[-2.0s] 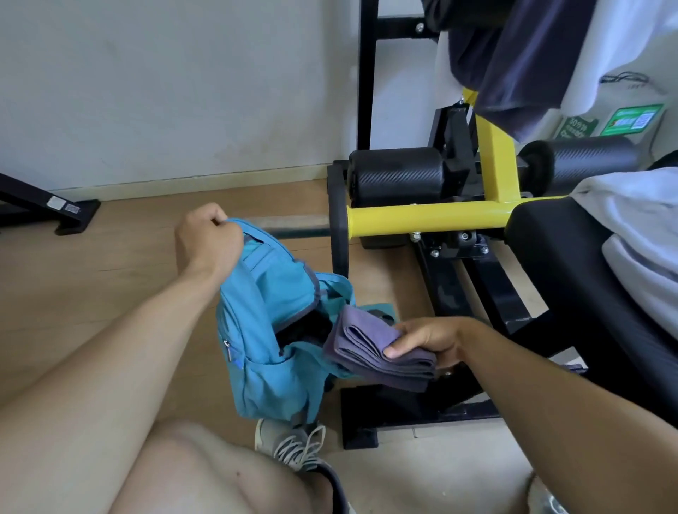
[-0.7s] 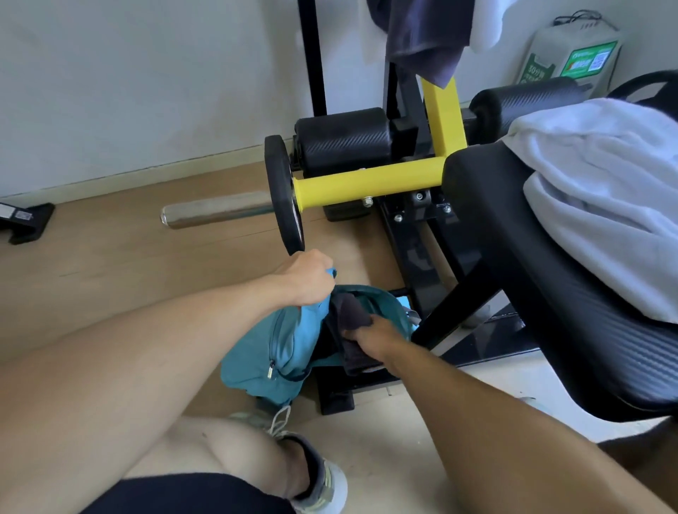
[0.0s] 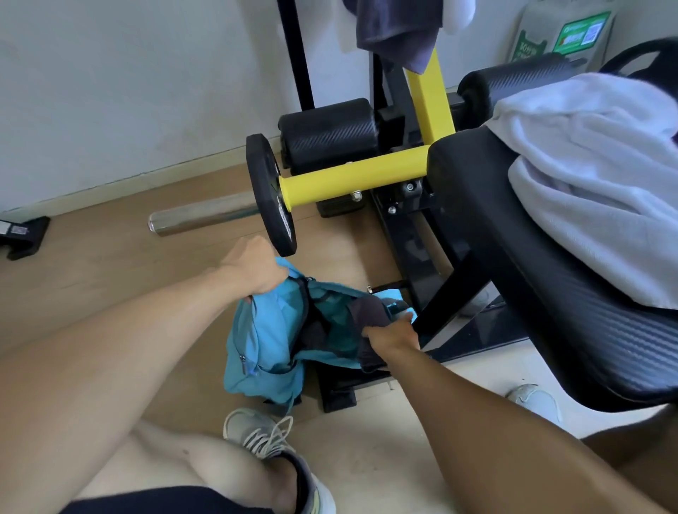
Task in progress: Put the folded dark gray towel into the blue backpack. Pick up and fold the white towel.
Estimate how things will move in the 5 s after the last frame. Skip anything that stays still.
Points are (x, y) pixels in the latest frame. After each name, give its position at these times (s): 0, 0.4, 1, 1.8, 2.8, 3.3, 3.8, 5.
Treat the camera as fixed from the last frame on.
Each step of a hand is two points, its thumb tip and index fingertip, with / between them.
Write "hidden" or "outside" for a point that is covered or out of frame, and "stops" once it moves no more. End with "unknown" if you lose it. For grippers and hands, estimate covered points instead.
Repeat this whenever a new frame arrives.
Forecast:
blue backpack: (281, 334) (220, 339) (249, 380) (266, 359) (266, 321) (272, 331) (366, 334) (366, 334)
folded dark gray towel: (370, 323) (312, 303) (377, 290) (333, 333) (319, 319) hidden hidden hidden
white towel: (599, 138) (599, 138) (599, 138) (599, 138) (599, 138) (599, 138) (599, 138) (582, 122)
left hand: (275, 275)/(262, 281) (177, 248)/(212, 240) (286, 307)/(293, 306) (295, 293)/(294, 304) (297, 292)/(301, 297) (308, 300)/(300, 307) (363, 233)/(370, 245) (515, 222)/(523, 165)
right hand: (366, 332)/(407, 319) (308, 311)/(315, 310) (377, 294)/(387, 296) (331, 337)/(347, 332) (312, 333)/(329, 312) (334, 350)/(335, 352) (397, 207)/(387, 206) (613, 115)/(591, 114)

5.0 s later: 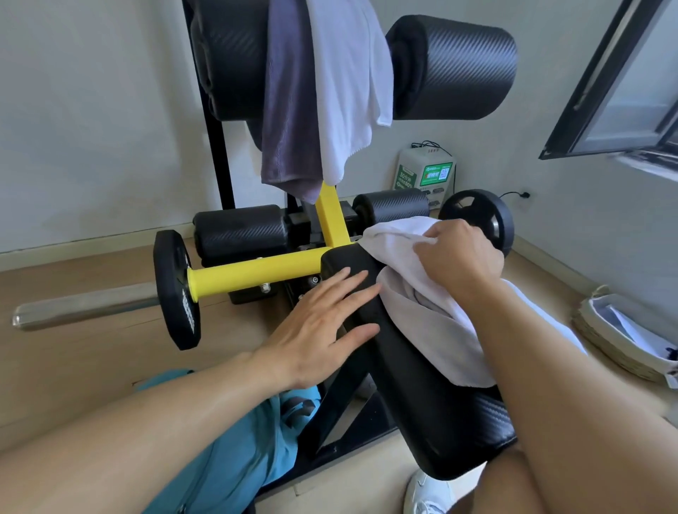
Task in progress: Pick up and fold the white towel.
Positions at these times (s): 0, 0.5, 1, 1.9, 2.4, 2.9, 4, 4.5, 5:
white towel: (411, 254) (386, 240) (368, 286) (266, 333) (263, 336) (262, 334) (220, 342) (257, 370) (243, 343)
left hand: (376, 323)/(381, 279) (394, 301)/(390, 269) (321, 271)/(327, 263) (250, 312)/(280, 312) (239, 294)/(255, 278) (248, 281)/(247, 265) (142, 234)/(132, 265) (253, 287)/(265, 312) (197, 257)/(196, 281)
right hand: (434, 247)/(424, 244) (385, 202)/(382, 205) (325, 286)/(323, 253) (302, 254)/(286, 237) (267, 276)/(266, 297) (254, 314)/(255, 324) (250, 326)/(273, 327) (245, 316)/(255, 315) (262, 323)/(271, 321)

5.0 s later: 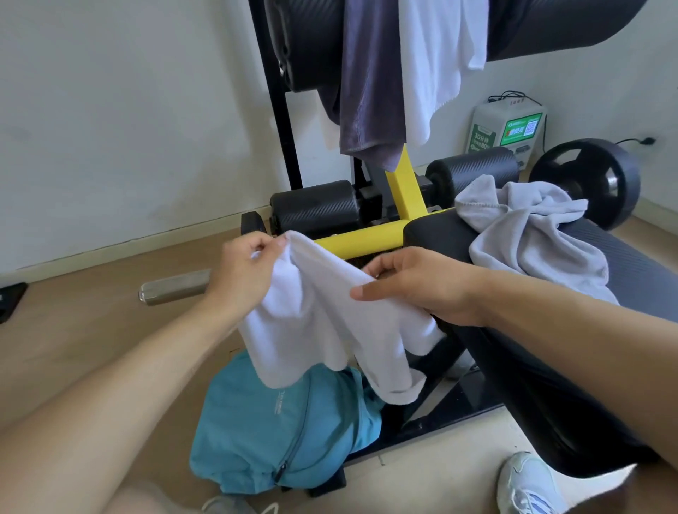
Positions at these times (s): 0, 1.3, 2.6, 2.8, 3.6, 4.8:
white towel: (334, 318) (326, 329) (375, 350) (368, 345) (378, 350) (302, 323)
left hand: (284, 234)/(284, 258) (322, 271)/(325, 261) (334, 265)/(346, 262) (339, 263)/(355, 260) (343, 266)/(364, 260) (227, 231)/(233, 226)
right hand: (353, 297)/(360, 296) (359, 300)/(327, 280) (343, 257)/(352, 276) (341, 261)/(347, 280) (351, 251)/(357, 276) (351, 351)/(359, 331)

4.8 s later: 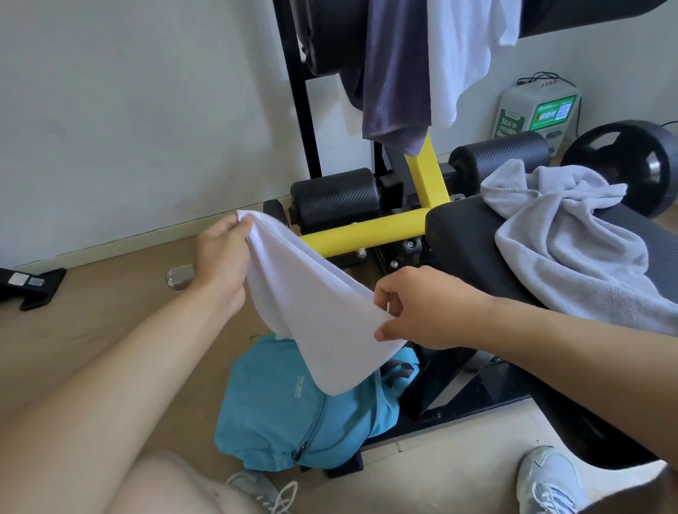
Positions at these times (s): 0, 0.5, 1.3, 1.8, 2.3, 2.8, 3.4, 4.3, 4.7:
white towel: (323, 307) (344, 308) (359, 307) (346, 313) (356, 325) (365, 337) (356, 332) (387, 332) (381, 323)
left hand: (251, 217)/(256, 212) (258, 227)/(270, 223) (277, 252)/(273, 245) (287, 241)/(280, 250) (347, 259)/(338, 262) (331, 239)/(330, 251) (312, 233)/(302, 247) (361, 243)/(360, 254) (364, 244)/(350, 250)
right hand: (371, 335)/(380, 316) (405, 323)/(425, 302) (394, 255)/(400, 252) (404, 257)/(378, 262) (361, 275)/(372, 282) (361, 271)/(370, 283) (357, 267)/(359, 268) (367, 248)/(376, 252) (383, 277)/(398, 261)

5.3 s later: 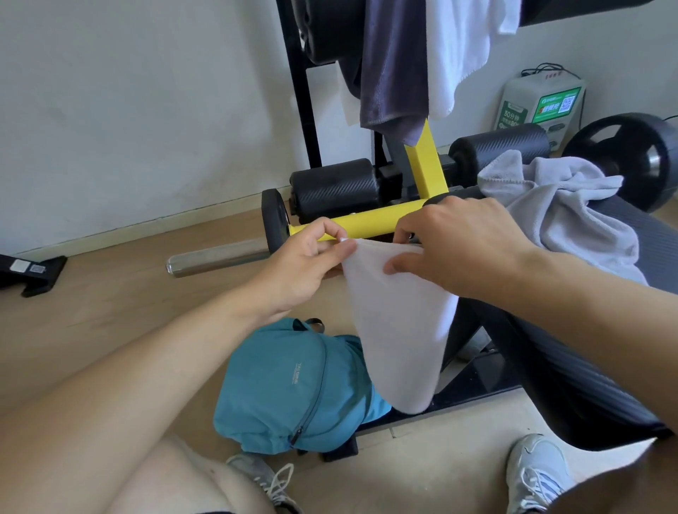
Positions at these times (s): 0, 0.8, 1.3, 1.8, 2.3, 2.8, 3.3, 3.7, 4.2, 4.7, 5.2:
white towel: (403, 321) (386, 341) (402, 324) (401, 301) (412, 291) (433, 302) (438, 279) (401, 283) (314, 340) (359, 263) (375, 348)
left hand: (356, 243)/(348, 250) (362, 263)/(360, 264) (363, 250)/(361, 261) (360, 333)/(366, 309) (360, 320)/(356, 308) (384, 374)/(396, 333) (377, 327)/(371, 314) (310, 313)/(304, 312) (286, 279)/(303, 283) (347, 274)/(347, 242) (353, 250)/(370, 261)
right hand: (376, 258)/(394, 243) (356, 296)/(407, 283) (365, 263)/(388, 273) (381, 245)/(382, 245) (389, 247)/(397, 248) (401, 227)/(412, 234) (454, 191)/(461, 204) (410, 229)/(428, 239) (320, 362)/(320, 352) (367, 258)/(364, 226) (368, 252)/(372, 240)

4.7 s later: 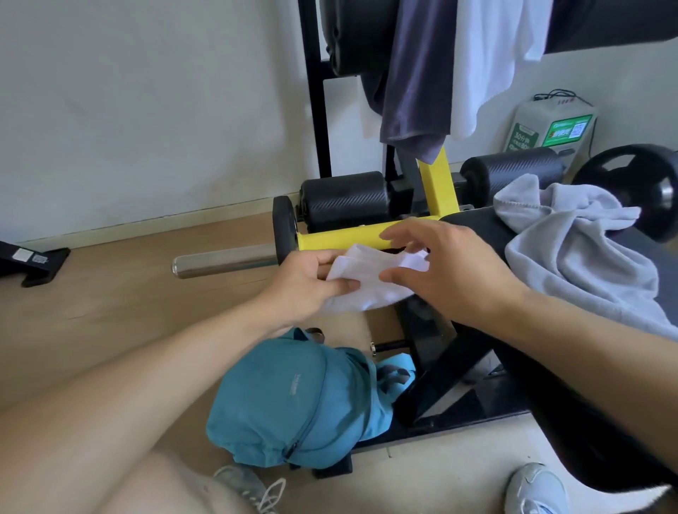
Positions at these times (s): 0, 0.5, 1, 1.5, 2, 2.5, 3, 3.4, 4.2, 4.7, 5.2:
white towel: (371, 278) (384, 368) (381, 332) (370, 334) (387, 342) (386, 340) (376, 323) (382, 342) (375, 305) (404, 308) (378, 348)
left hand: (358, 288)/(359, 255) (367, 265)/(384, 277) (369, 273)/(383, 283) (359, 265)/(370, 271) (365, 258)/(388, 276) (370, 274)/(390, 283) (365, 256)/(383, 261) (391, 287)/(391, 267) (338, 245)/(342, 244) (358, 249)/(369, 246) (378, 268)/(387, 258)
right hand: (381, 274)/(379, 241) (382, 269)/(388, 256) (379, 277)/(378, 265) (375, 279)/(377, 276) (374, 270)/(377, 261) (370, 280)/(369, 279) (380, 263)/(380, 263) (380, 260)/(385, 262) (396, 277)/(402, 258) (411, 266)/(414, 197) (358, 297)/(379, 289)

